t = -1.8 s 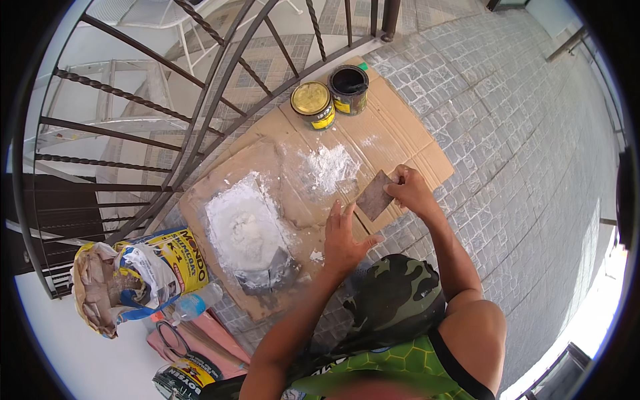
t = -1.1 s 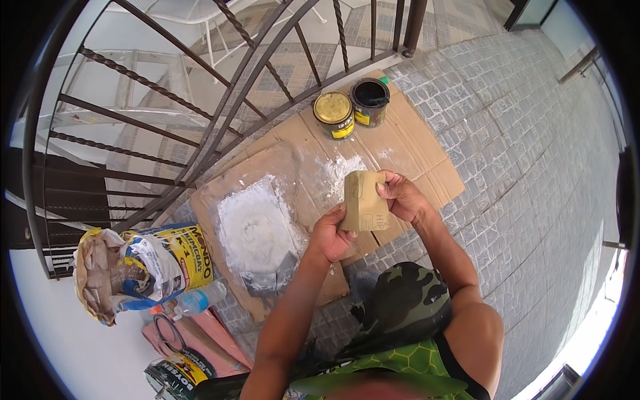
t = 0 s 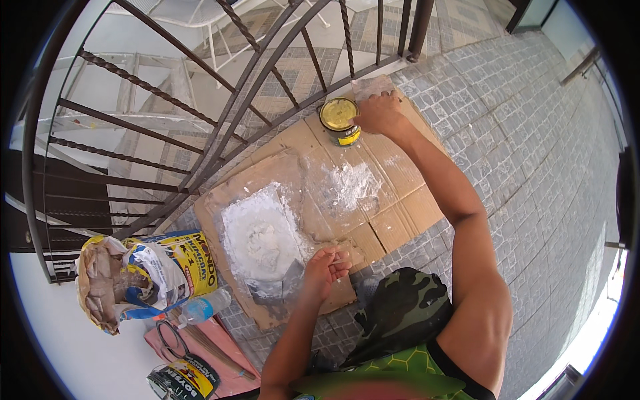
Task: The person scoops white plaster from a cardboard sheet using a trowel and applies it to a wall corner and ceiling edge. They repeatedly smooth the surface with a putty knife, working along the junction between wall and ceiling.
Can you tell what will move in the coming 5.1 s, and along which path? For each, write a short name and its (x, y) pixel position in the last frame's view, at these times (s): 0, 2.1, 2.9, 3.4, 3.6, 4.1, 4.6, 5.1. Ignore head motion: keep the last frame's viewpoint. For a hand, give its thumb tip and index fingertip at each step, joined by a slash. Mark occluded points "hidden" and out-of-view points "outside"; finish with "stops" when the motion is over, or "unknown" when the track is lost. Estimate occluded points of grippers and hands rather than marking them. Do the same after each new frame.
sandpaper sheet: (376, 90) (371, 107) (385, 110) (408, 114) (434, 140) stops
torn cardboard sheet with plaster mixing board: (264, 238) (264, 238) (264, 238) (264, 238) (264, 238) (264, 238) (303, 305) (312, 312)
flat metal scraper blade: (266, 290) (266, 290) (266, 290) (266, 290) (266, 290) (266, 290) (266, 290) (303, 358)
flat metal scraper blade: (292, 278) (292, 278) (292, 278) (292, 278) (292, 278) (292, 278) (292, 278) (341, 349)
green-handled brush: hidden (403, 114) (451, 129) stops
left hand: (330, 252)/(337, 250) (333, 280)/(338, 276) (345, 289)/(350, 285) (363, 262)/(365, 256) (351, 277)/(354, 273) (326, 344)/(330, 346) (325, 348)/(339, 347) (329, 344)/(334, 340)
right hand: (361, 112)/(371, 110) (409, 91)/(413, 90) (393, 100)/(391, 86) (422, 90)/(405, 78) (422, 71)/(411, 56) (297, 204)/(285, 184) (294, 210)/(288, 202) (295, 217)/(289, 205)

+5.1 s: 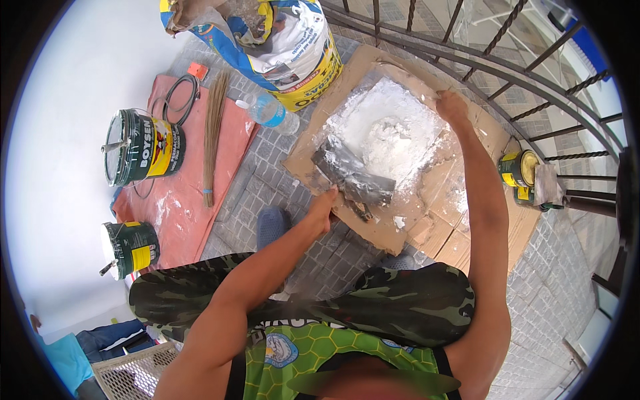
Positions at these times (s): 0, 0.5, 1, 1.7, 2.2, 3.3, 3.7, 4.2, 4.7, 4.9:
torn cardboard sheet with plaster mixing board: (380, 148) (384, 158) (435, 181) hidden hidden outside outside outside outside outside
flat metal scraper blade: (335, 163) (337, 175) (354, 169) hidden hidden outside outside outside outside outside
flat metal scraper blade: (373, 189) (376, 206) (388, 242) hidden hidden outside outside outside outside outside
left hand: (335, 187)/(339, 191) (341, 202)/(342, 207) (330, 205)/(327, 205) unknown
right hand: (436, 100)/(438, 93) (444, 110)/(445, 102) (523, 166)/(523, 158) unknown

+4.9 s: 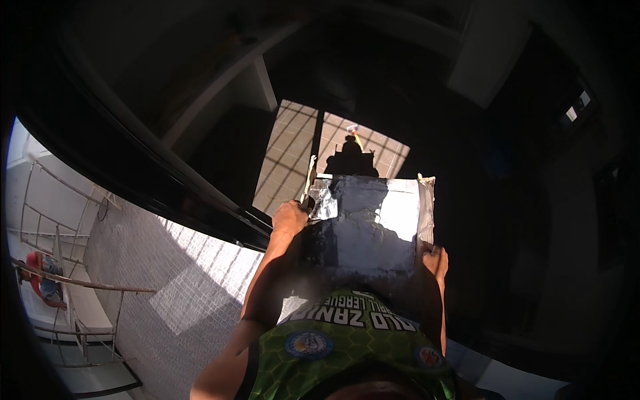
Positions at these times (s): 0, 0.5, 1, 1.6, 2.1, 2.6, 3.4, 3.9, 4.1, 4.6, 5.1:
torn cardboard sheet with plaster mixing board: (364, 232) (336, 160) (285, 126) (252, 105) (248, 120) (238, 127) (257, 108) stops
flat metal scraper blade: (322, 202) (295, 160) (254, 133) (234, 123) (241, 142) (242, 147) (244, 124) stops
flat metal scraper blade: (318, 245) (309, 191) (266, 151) (255, 125) (259, 129) (252, 130) (251, 110) stops
left hand: (308, 209)/(296, 207) (290, 163)/(284, 172) (251, 134)/(246, 142) (227, 123)/(228, 129) (244, 137)/(250, 141) (251, 143)/(257, 145) unknown
right hand: (429, 250)/(432, 249) (387, 141)/(393, 139) (322, 103)/(328, 107) (273, 86)/(277, 86) (248, 96)/(248, 94) (224, 110)/(224, 109) unknown

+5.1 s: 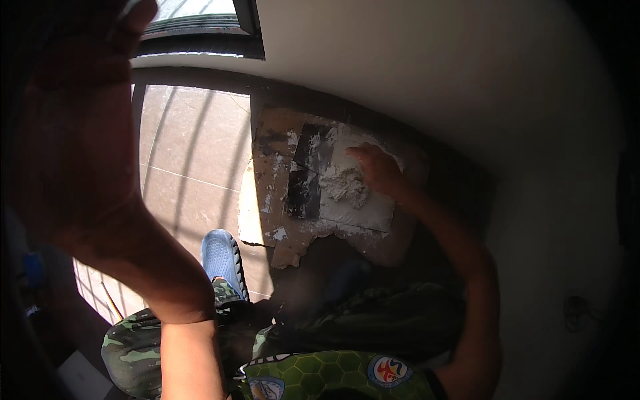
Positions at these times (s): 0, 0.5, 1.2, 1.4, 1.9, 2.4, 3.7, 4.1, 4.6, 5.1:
flat metal scraper blade: (313, 146) (301, 163) (330, 176) (366, 195) (400, 217) (440, 263) (385, 280) (372, 262) (360, 321) (368, 263)
flat metal scraper blade: (303, 194) (301, 201) (286, 224) (312, 217) (383, 223) (335, 229) (311, 204) (336, 219) (334, 230) (331, 247)
right hand: (361, 165)/(348, 152) (309, 145)/(298, 145) (358, 157)/(350, 151) (386, 196)/(392, 171) (382, 246)/(394, 221) (446, 261)/(458, 236) (394, 265)/(394, 255) (389, 231)/(393, 216) (383, 289)/(380, 273) (392, 256)/(389, 243)

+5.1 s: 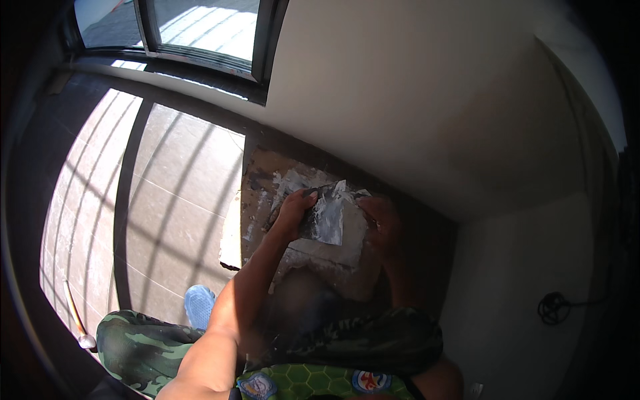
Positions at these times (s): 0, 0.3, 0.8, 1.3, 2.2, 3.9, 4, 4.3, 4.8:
flat metal scraper blade: (356, 197) (352, 222) (343, 212) (334, 243) (340, 249) (325, 235) (326, 235) (330, 230) (331, 235)
flat metal scraper blade: (324, 215) (323, 222) (321, 209) (262, 184) (262, 181) (280, 189) (280, 188) (278, 186) (276, 185)
left hand: (312, 193)/(317, 194) (317, 195)/(322, 196) (310, 187)/(309, 190) (247, 175)/(249, 174) (244, 175)/(246, 174) (262, 180)/(265, 179) (262, 179)/(265, 178) (261, 177)/(265, 175) (256, 177)/(264, 174)
right hand: (368, 218)/(366, 208) (368, 208)/(364, 200) (358, 223)/(359, 210) (335, 254)/(329, 246) (344, 244)/(347, 241) (324, 245)/(319, 236) (324, 245)/(320, 237) (330, 238)/(325, 230) (328, 244)/(322, 238)

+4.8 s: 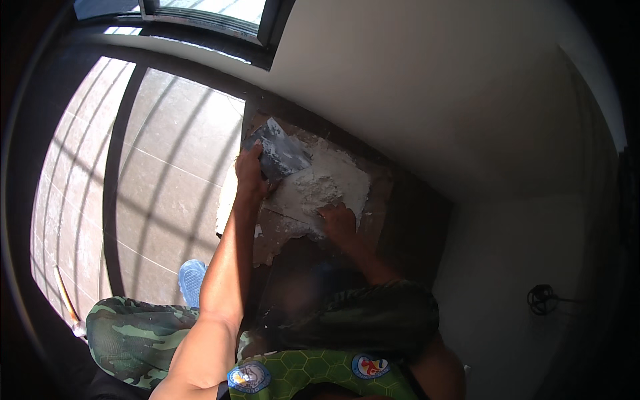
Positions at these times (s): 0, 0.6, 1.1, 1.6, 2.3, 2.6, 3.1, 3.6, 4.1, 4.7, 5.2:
flat metal scraper blade: (332, 206) (353, 204) (372, 219) (358, 204) (458, 198) (473, 174) (477, 174) (467, 177) (436, 119) (473, 177) (480, 170)
flat metal scraper blade: (279, 151) (330, 189) (324, 176) (330, 172) (278, 141) (244, 152) (214, 151) (215, 152) (232, 170) (217, 177) (230, 159)
left hand: (257, 142)/(265, 140) (321, 176)/(326, 178) (314, 165)/(316, 162) (320, 161)/(323, 157) (257, 126)/(265, 124) (220, 139)/(233, 136) (190, 150)/(201, 137) (188, 142)/(198, 137) (206, 161)/(218, 157) (192, 168)/(198, 166) (206, 148)/(216, 145)
right hand: (329, 215)/(323, 209) (354, 220)/(353, 201) (379, 219)/(373, 212) (375, 224)/(363, 205) (459, 202)/(462, 198) (465, 176)/(477, 177) (470, 175)/(481, 174) (459, 178)/(467, 174) (424, 129)/(442, 121) (456, 176)/(468, 178) (470, 171)/(479, 171)

